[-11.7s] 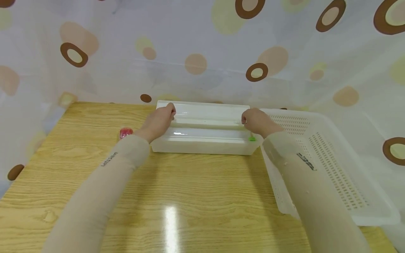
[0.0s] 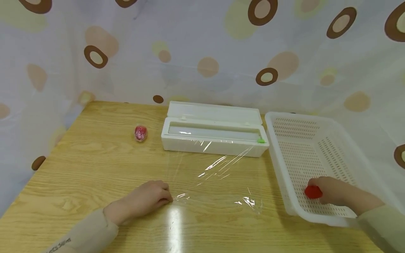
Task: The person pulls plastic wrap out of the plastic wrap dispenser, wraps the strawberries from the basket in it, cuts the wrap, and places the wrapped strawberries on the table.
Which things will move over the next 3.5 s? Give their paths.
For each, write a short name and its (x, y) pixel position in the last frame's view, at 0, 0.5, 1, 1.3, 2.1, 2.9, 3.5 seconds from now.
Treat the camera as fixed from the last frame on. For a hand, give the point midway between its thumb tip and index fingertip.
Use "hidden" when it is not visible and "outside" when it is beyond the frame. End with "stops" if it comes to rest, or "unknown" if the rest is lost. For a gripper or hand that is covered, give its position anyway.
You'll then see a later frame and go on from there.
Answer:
red strawberry with green stem: (313, 192) (315, 185) (316, 178) (306, 156) (228, 156) (208, 173) (207, 179)

